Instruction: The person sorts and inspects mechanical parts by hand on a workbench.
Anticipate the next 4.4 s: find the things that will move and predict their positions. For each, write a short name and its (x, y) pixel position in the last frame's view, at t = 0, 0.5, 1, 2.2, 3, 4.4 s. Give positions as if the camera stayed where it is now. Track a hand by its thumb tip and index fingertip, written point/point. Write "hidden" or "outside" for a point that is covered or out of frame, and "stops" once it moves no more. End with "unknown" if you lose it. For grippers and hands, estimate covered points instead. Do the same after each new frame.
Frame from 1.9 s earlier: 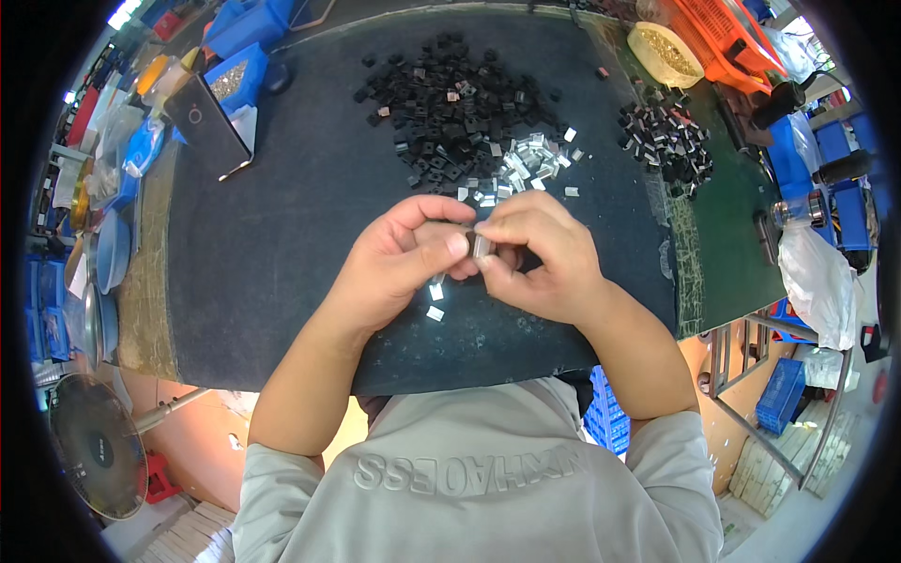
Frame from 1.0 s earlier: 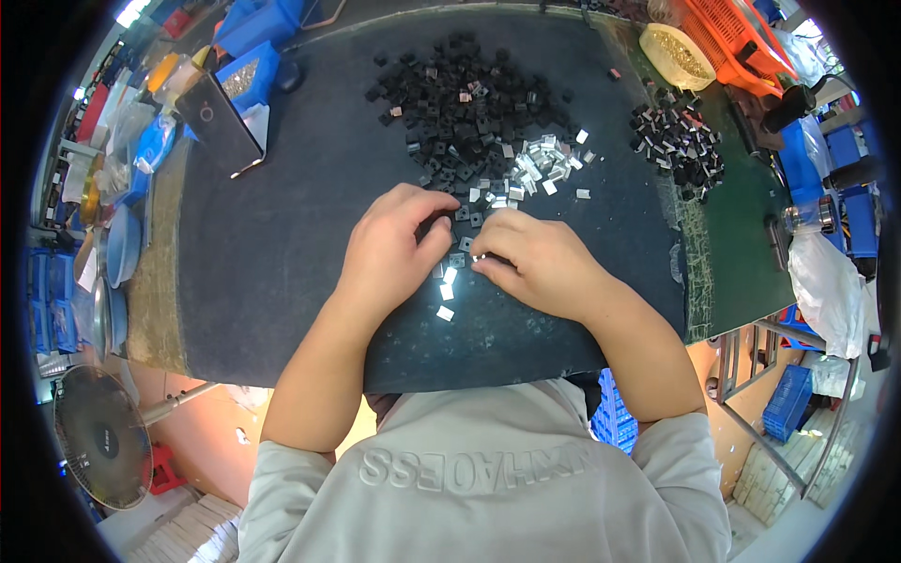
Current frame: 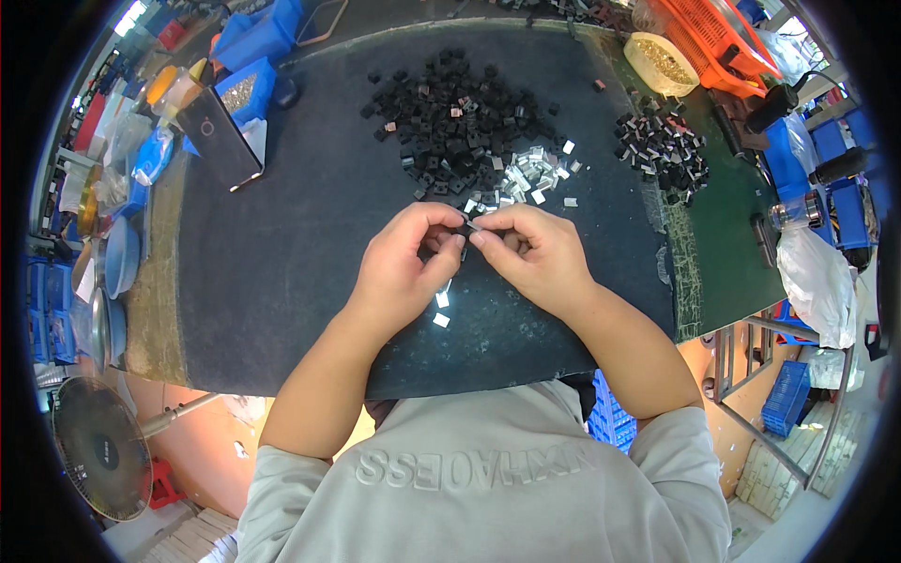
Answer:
silver metal clip: (474, 227) (474, 235) (474, 245) hidden hidden hidden
black plastic piece: hidden hidden hidden (452, 230) (464, 233) (538, 188)
silver metal clip: hidden hidden hidden (483, 230) (472, 238) (542, 184)
left hand: (454, 243)/(453, 221) (456, 246)/(447, 202) (454, 239)/(457, 208) (450, 241)/(447, 221) (451, 227)/(458, 218) (443, 235)/(447, 205)
right hand: (478, 240)/(483, 226) (475, 253)/(477, 222) (475, 263)/(479, 233) (495, 234)/(490, 221) (478, 248)/(482, 239) (523, 199)/(534, 180)

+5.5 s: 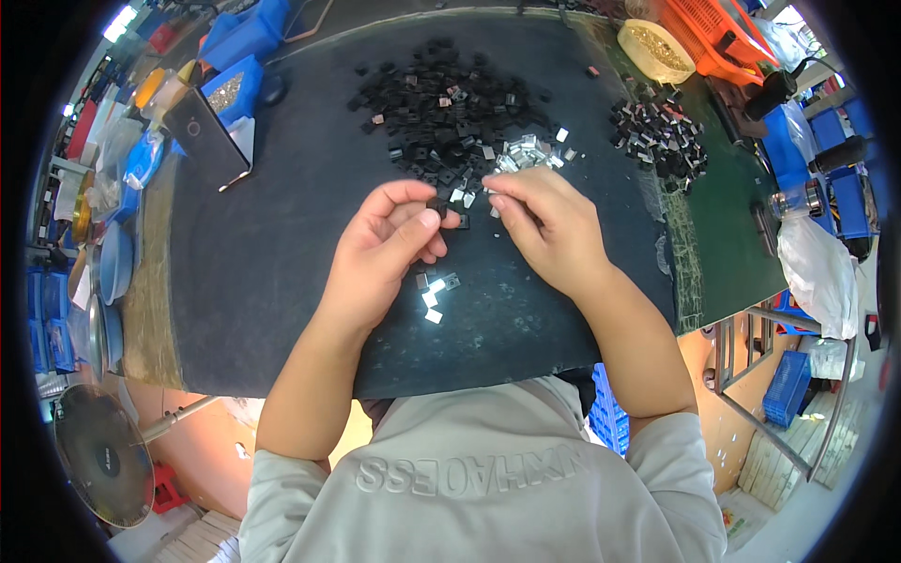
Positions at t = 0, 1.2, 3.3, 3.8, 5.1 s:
black plastic piece: (436, 207) (462, 231) hidden hidden hidden
silver metal clip: (490, 190) (469, 230) hidden hidden hidden
left hand: (426, 212)/(436, 190) (441, 227)/(445, 197) (447, 223)/(460, 209) (440, 221)/(450, 214) (439, 212)/(435, 196)
right hand: (497, 203)/(494, 187) (466, 249)/(466, 215) (473, 245)/(480, 229) (462, 255)/(471, 245) (502, 205)/(502, 196)

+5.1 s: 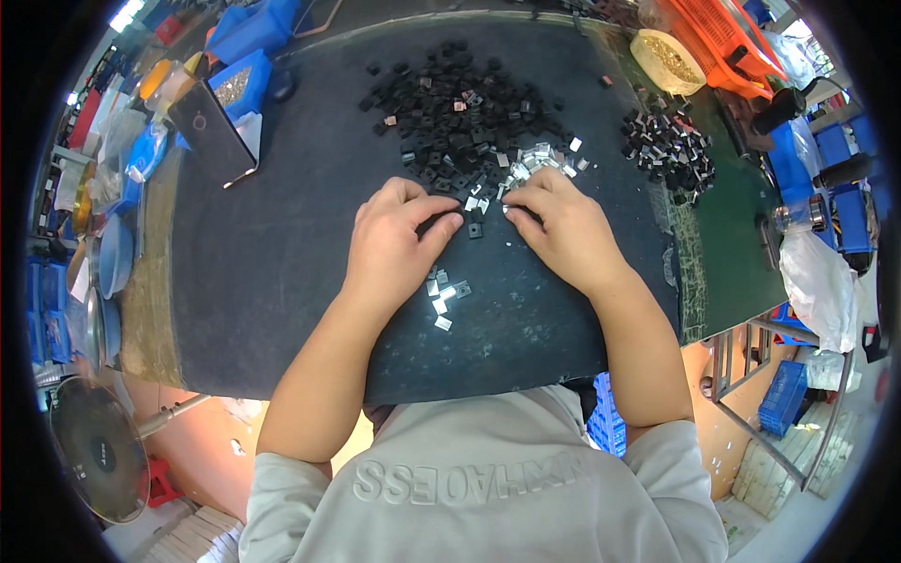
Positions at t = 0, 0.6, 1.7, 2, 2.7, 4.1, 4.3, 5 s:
black plastic piece: hidden (444, 195) (475, 230) (461, 239) (463, 253) hidden hidden hidden
silver metal clip: (505, 208) (510, 197) (487, 235) (464, 246) (469, 254) hidden hidden hidden
silver metal clip: hidden hidden hidden hidden hidden hidden (519, 205) (480, 237)
left hand: (451, 218)/(447, 201) (439, 201)/(440, 196) (458, 225)/(471, 213) (448, 236)/(459, 224) (453, 241)/(458, 194) (479, 237)/(464, 219) (474, 243)/(471, 222) (462, 226)/(470, 210)
right hand: (515, 214)/(514, 204) (518, 209)/(517, 194) (491, 250)/(504, 235) (468, 263)/(478, 248) (474, 275)/(475, 242) (525, 209)/(529, 195) (520, 215)/(526, 202) (487, 249)/(488, 234)

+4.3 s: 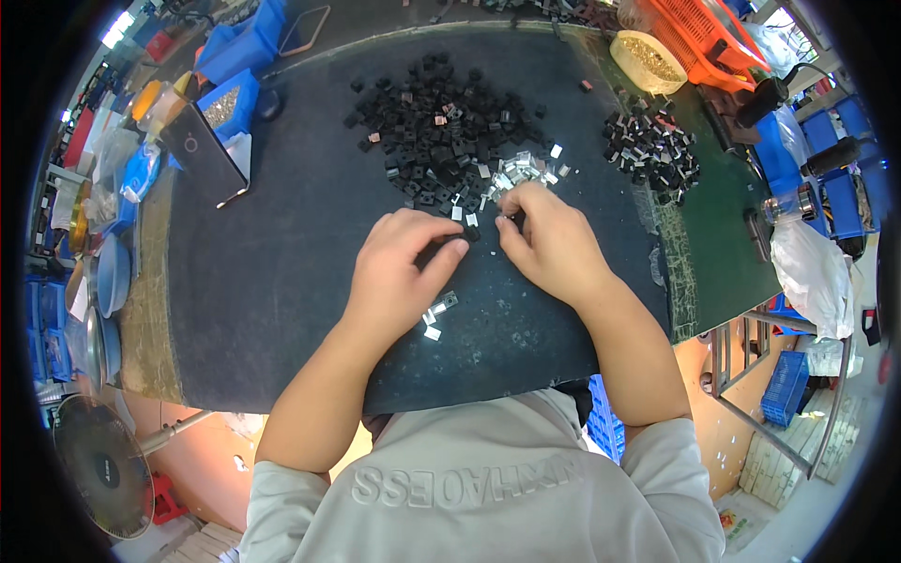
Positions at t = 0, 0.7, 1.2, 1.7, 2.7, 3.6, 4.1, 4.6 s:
black plastic piece: (470, 235) (455, 239) (462, 258) (462, 254) hidden hidden hidden hidden
silver metal clip: (501, 214) (462, 247) (466, 260) (467, 254) hidden hidden hidden hidden
black plastic piece: hidden hidden hidden hidden hidden (453, 228) (459, 252) (456, 255)
silver metal clip: hidden hidden hidden hidden (429, 318) (475, 233) (465, 253) (462, 254)
left hand: (458, 253)/(455, 233) (444, 238)/(452, 222) (451, 252)/(457, 205) (449, 251)/(455, 210) (412, 270)/(415, 242) (437, 229)/(450, 214) (445, 242)/(463, 238) (451, 254)/(459, 211)
right hand: (503, 224)/(508, 211) (470, 259)/(470, 244) (462, 279)/(457, 241) (464, 272)/(459, 241) (454, 323)/(445, 316) (485, 246)/(477, 228) (468, 259)/(476, 252) (459, 274)/(454, 242)

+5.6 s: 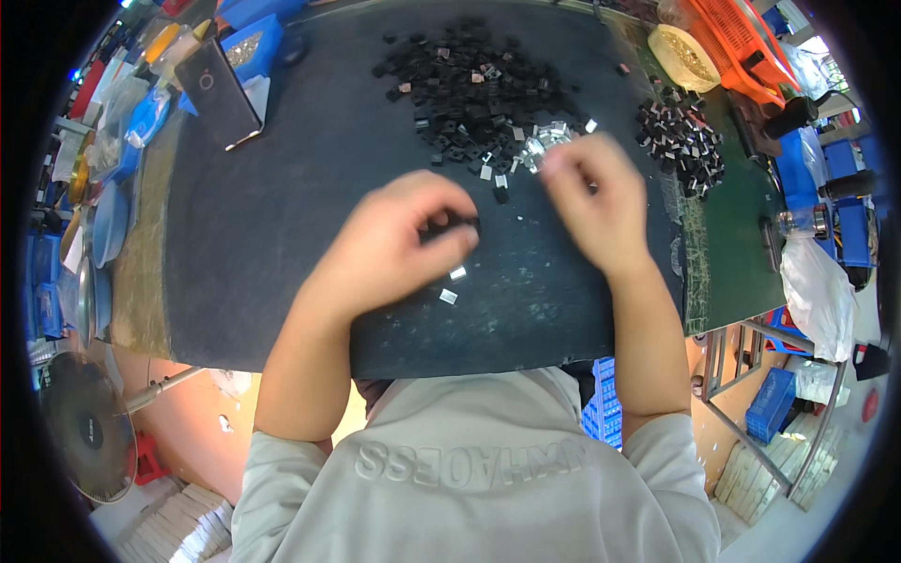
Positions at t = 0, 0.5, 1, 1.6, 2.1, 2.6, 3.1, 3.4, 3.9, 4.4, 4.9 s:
black plastic piece: (438, 185) (421, 144) (480, 197) (487, 206) (484, 227) (485, 233) (484, 237) (508, 199) hidden hidden hidden
silver metal clip: (458, 273) (453, 281) (517, 196) (493, 210) (490, 228) (490, 234) (490, 238) (515, 199) hidden hidden hidden
black plastic piece: (446, 258) (446, 258) (446, 258) (446, 258) hidden hidden hidden hidden hidden (441, 174) (450, 168)
silver metal clip: (436, 259) (436, 259) (436, 259) hidden hidden hidden hidden hidden hidden (451, 250) (502, 208)
left hand: (468, 242)/(466, 218) (413, 149)/(436, 132) (474, 201)/(484, 188) (474, 208)/(487, 194) (474, 221)/(481, 176) (474, 227)/(487, 182) (478, 232)/(491, 187) (469, 227)/(474, 179) (444, 247)/(453, 223) (433, 167)/(451, 159) (436, 166)/(454, 156)
right hand: (552, 167)/(554, 163) (468, 282)/(464, 274) (516, 209)/(524, 198) (496, 222)/(505, 210) (487, 250)/(480, 210) (484, 250)/(484, 221) (483, 254)/(482, 225) (505, 217)/(507, 183) (606, 143)/(610, 142) (463, 268)/(463, 251) (492, 229)/(492, 205)

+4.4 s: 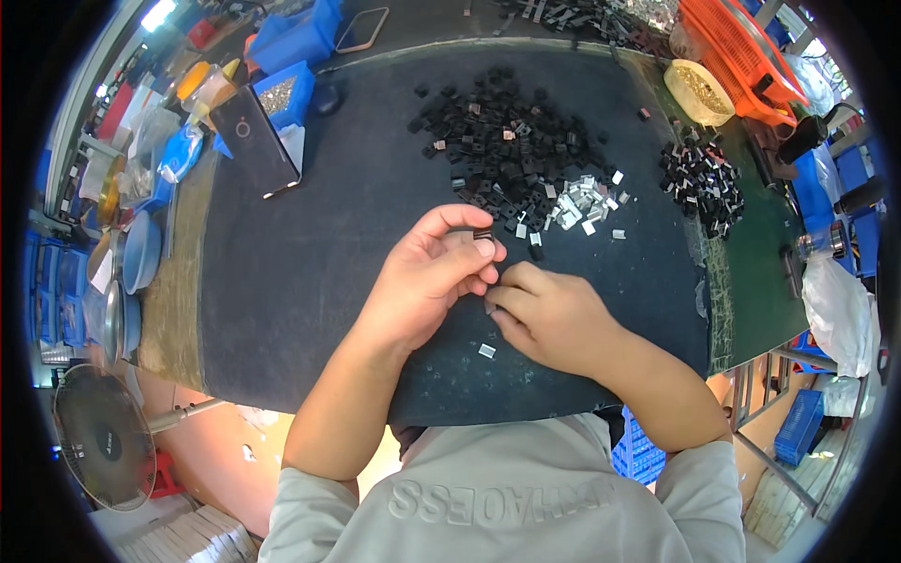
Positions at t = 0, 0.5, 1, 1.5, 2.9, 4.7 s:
black plastic piece: (481, 235) (489, 228) (520, 263) (524, 270) hidden hidden
silver metal clip: (490, 305) (538, 268) (526, 275) (527, 270) hidden hidden
silver metal clip: (487, 350) (487, 350) (487, 350) (487, 350) (518, 306) hidden
left hand: (473, 228)/(489, 219) (476, 227)/(491, 215) (504, 257)/(522, 252) (510, 264)/(517, 234) (465, 210)/(459, 195) (485, 232)/(489, 211)
right hand: (501, 321)/(501, 305) (529, 285)/(528, 263) (528, 290)/(523, 263) (526, 287)/(527, 260) (516, 319)/(514, 309) (673, 161)/(683, 158)

